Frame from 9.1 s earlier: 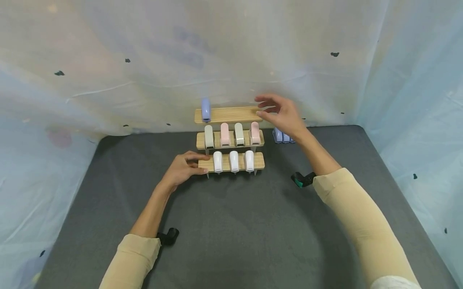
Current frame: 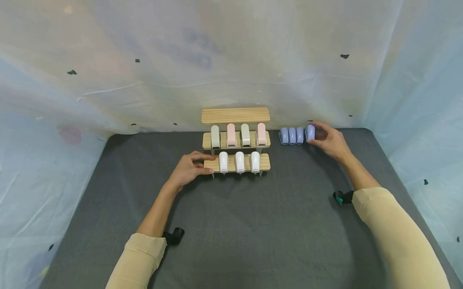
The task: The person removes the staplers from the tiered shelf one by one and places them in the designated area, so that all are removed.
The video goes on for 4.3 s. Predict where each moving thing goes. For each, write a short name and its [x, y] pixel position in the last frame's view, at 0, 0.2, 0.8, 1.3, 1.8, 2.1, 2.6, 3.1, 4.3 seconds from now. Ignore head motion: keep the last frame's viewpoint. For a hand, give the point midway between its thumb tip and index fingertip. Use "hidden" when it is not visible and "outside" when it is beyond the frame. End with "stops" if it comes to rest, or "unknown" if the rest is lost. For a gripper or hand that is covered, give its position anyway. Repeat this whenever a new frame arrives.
right hand: [307, 132] [306, 132] [303, 135] [304, 134] [308, 130] [305, 128] [296, 130] [285, 132] [263, 134]

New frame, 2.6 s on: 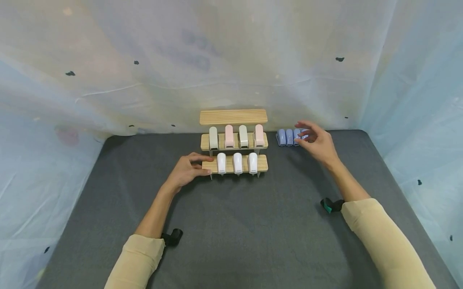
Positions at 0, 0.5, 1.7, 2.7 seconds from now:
right hand: [293, 131] [282, 133] [261, 135] [254, 136]

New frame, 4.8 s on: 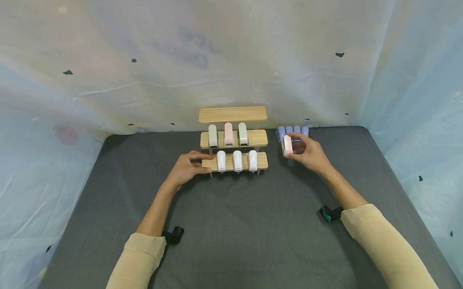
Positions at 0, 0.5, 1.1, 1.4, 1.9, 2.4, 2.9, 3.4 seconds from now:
right hand: [283, 145] [283, 148] [281, 150] [281, 149] [285, 147] [283, 142] [269, 139] [258, 135]

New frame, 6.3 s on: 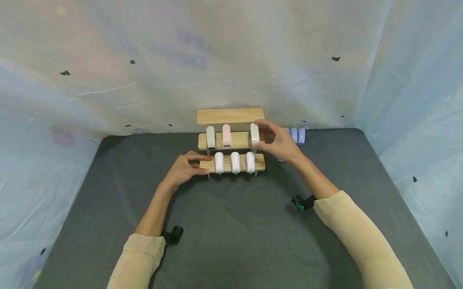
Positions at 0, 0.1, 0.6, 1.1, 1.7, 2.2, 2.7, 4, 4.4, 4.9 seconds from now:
cream mini stapler: [255, 135] [256, 135] [265, 138] [275, 139] [287, 143] [293, 146] [296, 149] [292, 152] stops
right hand: [249, 134] [251, 134] [261, 136] [271, 138] [283, 141] [289, 145] [293, 149] [288, 152] stops

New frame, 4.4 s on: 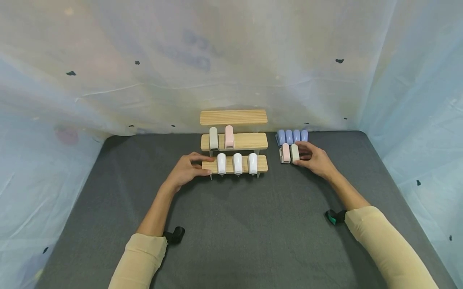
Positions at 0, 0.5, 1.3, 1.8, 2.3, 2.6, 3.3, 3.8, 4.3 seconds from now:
right hand: [291, 153] [292, 153] [292, 146] [283, 143] [271, 138] [265, 137] [248, 136] [238, 135] [229, 136]

